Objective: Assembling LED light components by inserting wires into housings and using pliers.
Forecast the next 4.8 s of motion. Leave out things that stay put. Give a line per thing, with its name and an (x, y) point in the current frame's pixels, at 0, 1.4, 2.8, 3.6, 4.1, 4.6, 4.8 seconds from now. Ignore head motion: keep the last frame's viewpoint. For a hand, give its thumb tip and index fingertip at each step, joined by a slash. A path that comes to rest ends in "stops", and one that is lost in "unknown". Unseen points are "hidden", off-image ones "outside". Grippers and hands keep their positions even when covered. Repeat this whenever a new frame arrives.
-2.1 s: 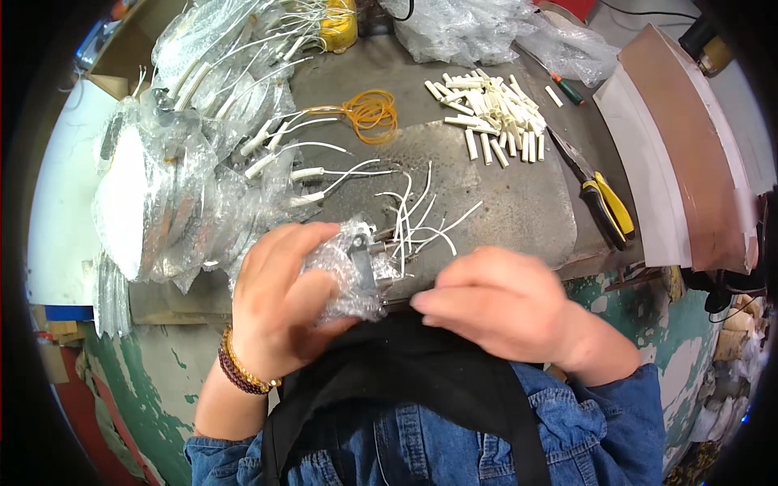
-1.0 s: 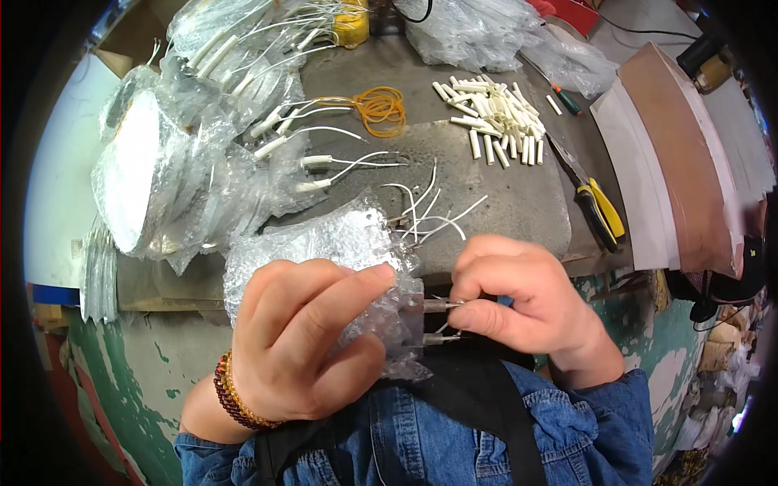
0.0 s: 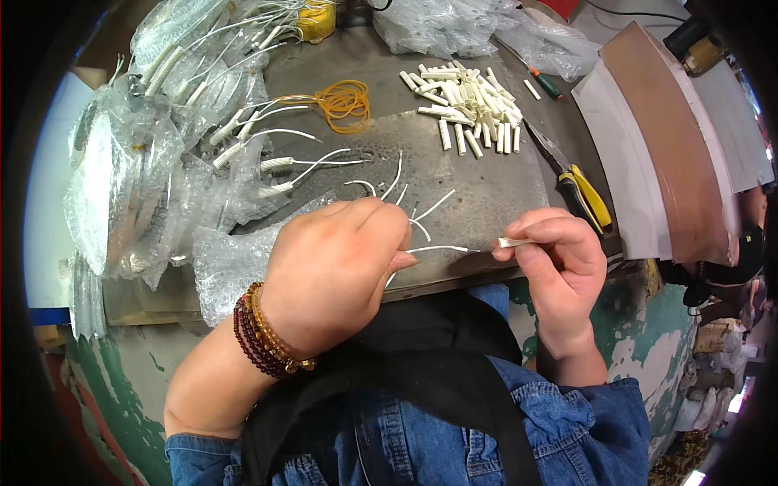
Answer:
bubble-wrapped metal plate with wires: hidden (307, 280) hidden hidden (315, 266) (318, 285) (310, 294)
white insulating sleeve: (513, 242) (382, 259) hidden hidden (351, 234) (378, 250) (373, 259)
white insulating sleeve: hidden hidden (476, 147) (487, 250) (394, 266) (378, 291) (374, 301)
left hand: (400, 258)/(387, 247) (340, 322)/(306, 278) (399, 276)/(385, 268) (401, 267)/(393, 254) (356, 313)/(341, 237) (326, 314)/(331, 248) (308, 305)/(331, 243)
right hand: (520, 254)/(520, 237) (410, 268)/(409, 260) (482, 146)/(505, 159) (495, 256)/(493, 242) (422, 273)/(420, 262) (412, 291)/(410, 290) (386, 314)/(388, 296)

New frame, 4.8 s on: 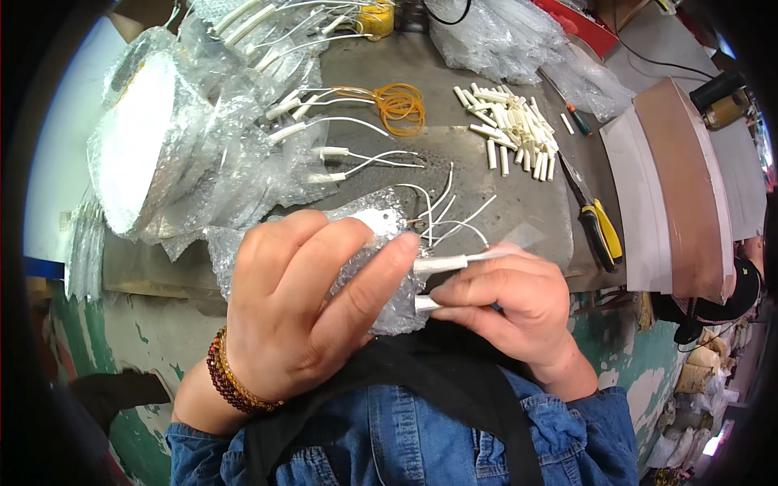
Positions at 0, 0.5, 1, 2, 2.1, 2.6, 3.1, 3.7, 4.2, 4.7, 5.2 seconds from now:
bubble-wrapped metal plate with wires: (371, 289) (82, 306) (93, 256) hidden hidden hidden hidden hidden hidden hidden hidden
bubble-wrapped metal plate with wires: (340, 213) (340, 213) (340, 213) (351, 255) (356, 260) (366, 280) (365, 288) (379, 306) (358, 268) (327, 247) (313, 249)
white insulating sleeve: hidden hidden hidden hidden hidden hidden hidden hidden hidden (525, 160) (546, 222)
left hand: (359, 300)/(408, 243) (71, 293)/(65, 262) (93, 225)/(79, 203) (378, 306)/(357, 269) (379, 313)/(354, 282) (348, 312)/(383, 246) (363, 307)/(379, 244) (362, 316)/(409, 270) (360, 322)/(398, 236) (439, 262)/(437, 255) (446, 257)/(448, 246)
right hand: (435, 317)/(443, 299) (526, 257)/(528, 256) (507, 248)/(514, 247) (452, 263)/(436, 250) (451, 274)/(440, 264) (441, 303)/(451, 304) (485, 275)/(483, 284) (452, 288)/(456, 285) (478, 273)/(497, 270) (532, 156)/(542, 159) (548, 233)/(553, 198)

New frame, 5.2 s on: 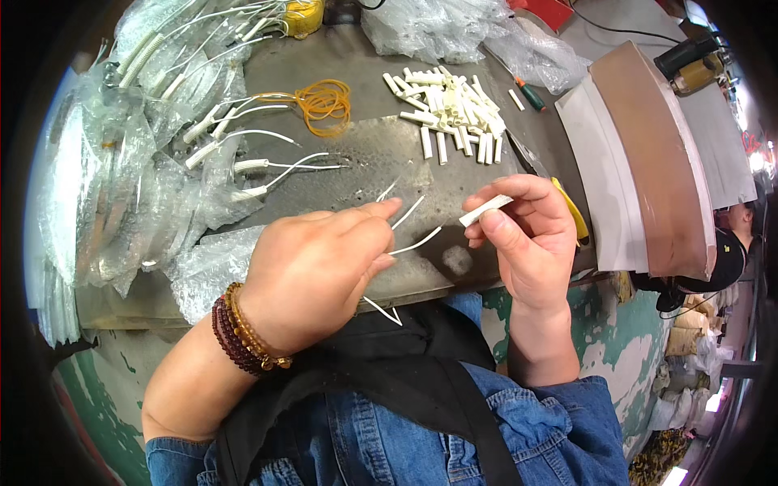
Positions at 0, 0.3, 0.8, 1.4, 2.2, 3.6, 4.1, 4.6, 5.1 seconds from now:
bubble-wrapped metal plate with wires: (243, 267) (242, 268) (290, 286) (285, 293) (289, 379) (308, 384) (278, 266) (257, 264) (250, 266)
white insulating sleeve: (485, 210) (463, 225) (363, 260) (353, 266) (360, 293) hidden (340, 239) hidden hidden
left hand: (378, 260)/(377, 248) (381, 262)/(380, 251) (305, 332)/(304, 256) (316, 326)/(302, 264) (246, 355)/(336, 307) (315, 377)/(345, 326) (302, 328)/(292, 237) (374, 284)/(362, 277) (391, 276)/(374, 272)
right hand: (488, 222)/(492, 182) (475, 231)/(477, 194) (396, 269)/(390, 257) (393, 307)/(413, 283) (399, 316)/(409, 273) (404, 357)/(385, 327) (424, 277)/(428, 257) (453, 241)/(470, 237) (507, 131)/(505, 128)

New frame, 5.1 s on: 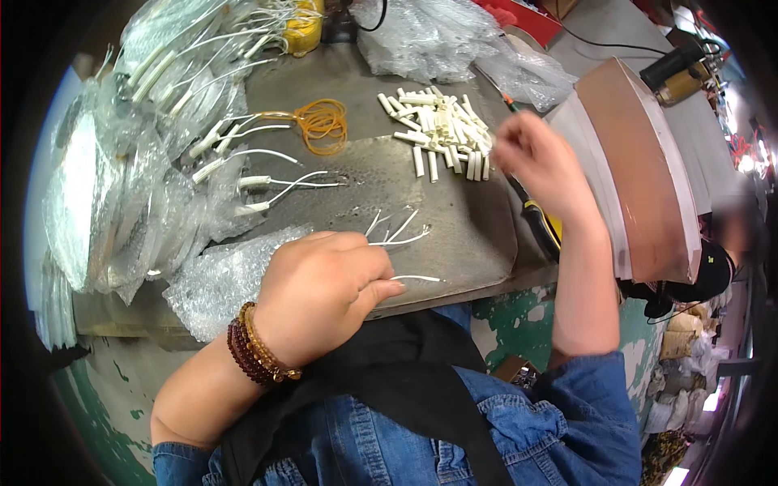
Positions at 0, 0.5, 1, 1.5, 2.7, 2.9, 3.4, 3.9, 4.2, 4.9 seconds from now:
bubble-wrapped metal plate with wires: (255, 277) (258, 276) (275, 281) (279, 292) (328, 381) (346, 397) (390, 437) (411, 427) (423, 434) (417, 431)
white insulating sleeve: hidden hidden (334, 251) (332, 261) (370, 328) (384, 337) (423, 368) (431, 362) (441, 371) (439, 378)
white insulating sleeve: hidden (464, 274) (364, 276) hidden (377, 360) (384, 368) (413, 395) (422, 388) (431, 396) (430, 402)
left hand: (389, 288)/(373, 284) (394, 289)/(378, 285) (306, 323)/(284, 237) (299, 327)/(286, 251) (324, 378)/(339, 342) (333, 386)/(348, 358) (356, 404)/(397, 405) (374, 405)/(411, 370) (379, 408)/(427, 390) (379, 415)/(427, 401)
right hand: (499, 148)/(497, 145) (474, 283)/(478, 270) (391, 285)/(391, 275) (347, 309)/(360, 297) (462, 373)/(481, 353) (489, 386)/(511, 359) (554, 398)/(546, 373) (565, 402)/(561, 381) (569, 401)/(564, 385) (555, 393)/(555, 380)

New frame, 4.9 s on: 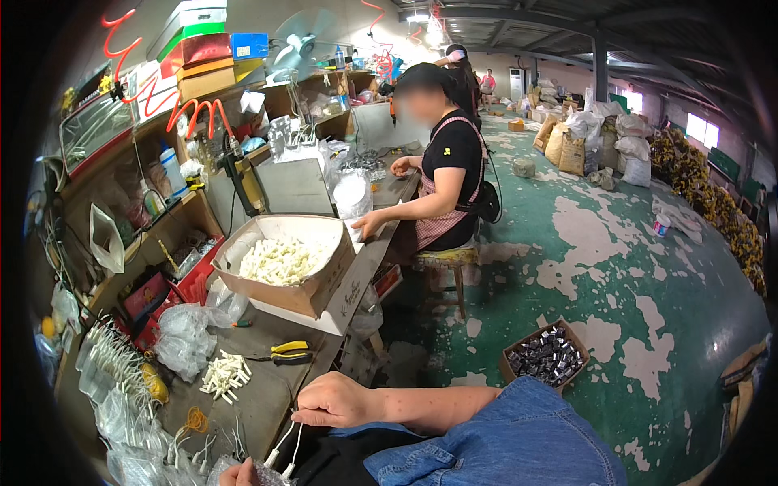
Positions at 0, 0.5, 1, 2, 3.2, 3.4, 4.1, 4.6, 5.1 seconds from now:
bubble-wrapped metal plate with wires: (265, 477) (266, 477) (268, 477) (271, 478) outside outside (280, 469) (280, 476) (276, 483)
left hand: outside/(252, 464) outside/(255, 463) outside/(256, 461) outside/(257, 462) outside/(277, 468) outside (291, 477)/(235, 438) (305, 474)/(269, 441) (292, 480)/(264, 453)
right hand: (295, 419)/(321, 410) (296, 418)/(319, 411) (298, 418)/(320, 411) (299, 419)/(321, 409) (308, 377)/(324, 394) (300, 403)/(318, 416) outside/(275, 460) outside/(282, 459) outside/(287, 463)

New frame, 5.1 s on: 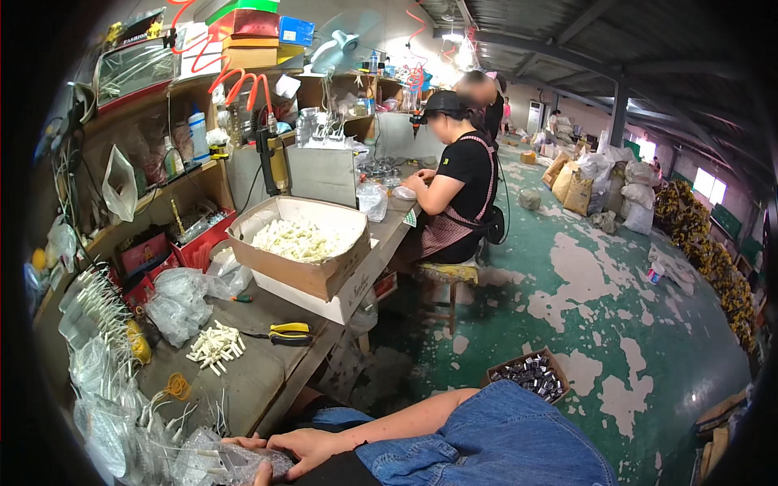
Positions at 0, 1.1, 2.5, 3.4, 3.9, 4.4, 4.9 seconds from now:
bubble-wrapped metal plate with wires: (198, 458) (198, 458) (200, 456) (208, 456) (215, 455) (220, 451) (216, 457)
right hand: (290, 474)/(266, 445) (298, 474)/(291, 468) (531, 378)/(443, 454) (298, 387)/(306, 388) (247, 426)/(233, 421) (244, 417)/(227, 412) (247, 413)/(248, 410)

